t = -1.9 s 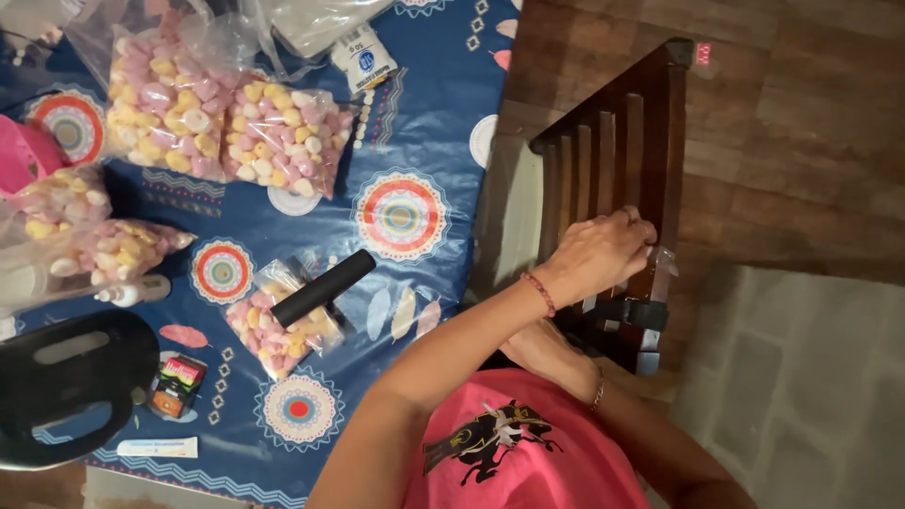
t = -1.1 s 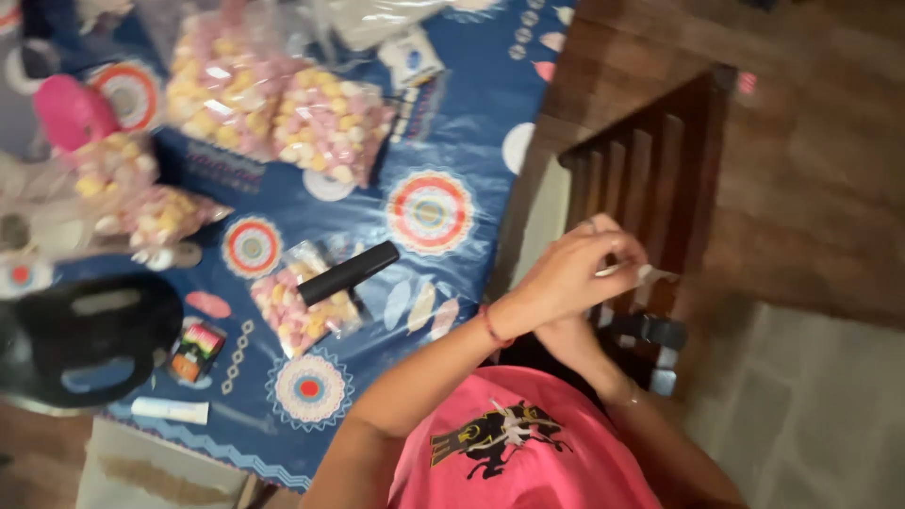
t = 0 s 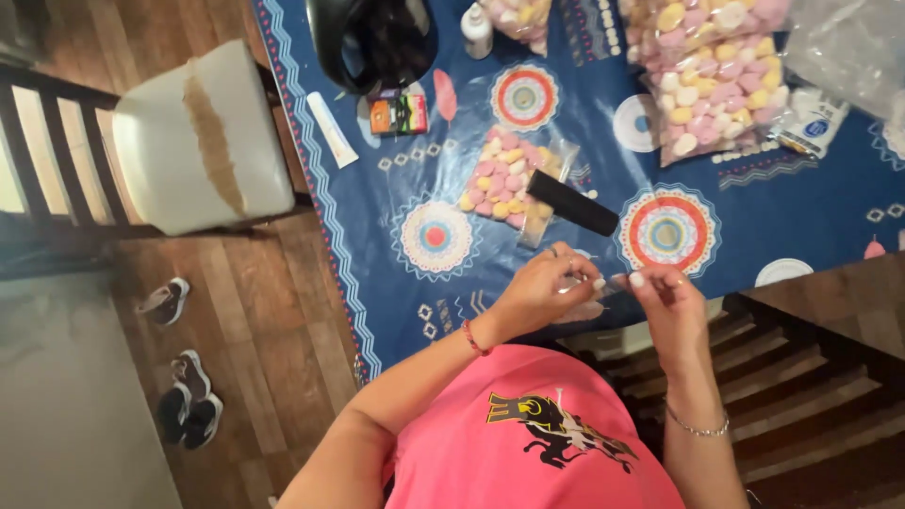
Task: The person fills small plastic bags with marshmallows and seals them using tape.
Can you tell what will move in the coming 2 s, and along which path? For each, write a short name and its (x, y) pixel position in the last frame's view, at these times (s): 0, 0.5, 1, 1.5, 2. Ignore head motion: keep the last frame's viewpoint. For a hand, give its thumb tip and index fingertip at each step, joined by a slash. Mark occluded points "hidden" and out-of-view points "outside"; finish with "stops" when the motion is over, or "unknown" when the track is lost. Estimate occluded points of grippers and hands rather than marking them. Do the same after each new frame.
roll of clear tape: (577, 294) (561, 279) (526, 288) (501, 279) (497, 281)
left hand: (595, 287)/(596, 280) (556, 273)/(554, 267) (525, 320)/(520, 266) (505, 295)/(502, 258) (507, 284)/(498, 260)
right hand: (635, 276)/(635, 275) (581, 266)/(591, 258) (553, 238)/(560, 235) (571, 143)/(581, 140) (565, 118)/(575, 119)

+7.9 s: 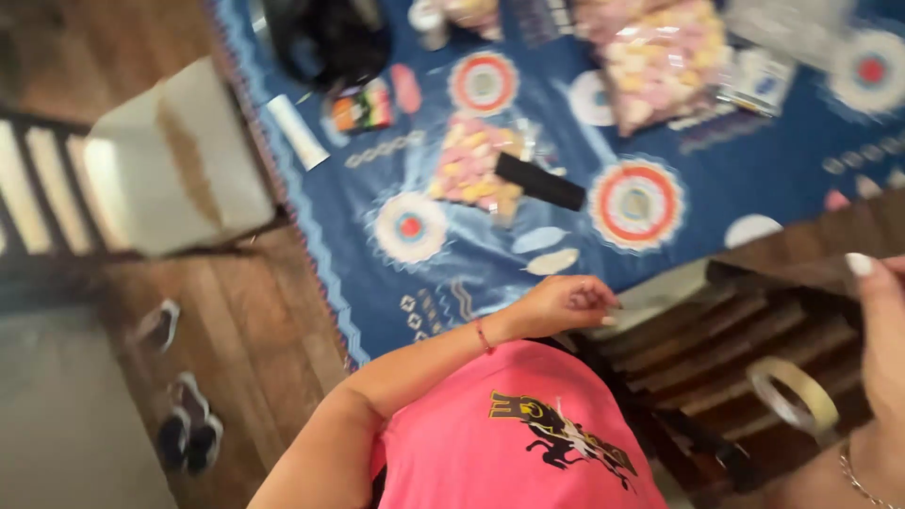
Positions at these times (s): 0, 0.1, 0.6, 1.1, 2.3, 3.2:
strip of clear tape: (749, 286) (677, 265) (549, 188) (539, 160) (517, 159) (518, 156)
left hand: (610, 323)/(613, 309) (574, 314)/(574, 298) (507, 257)/(501, 252) (505, 237)/(496, 232) (494, 229)/(493, 229) (488, 227)/(486, 236)

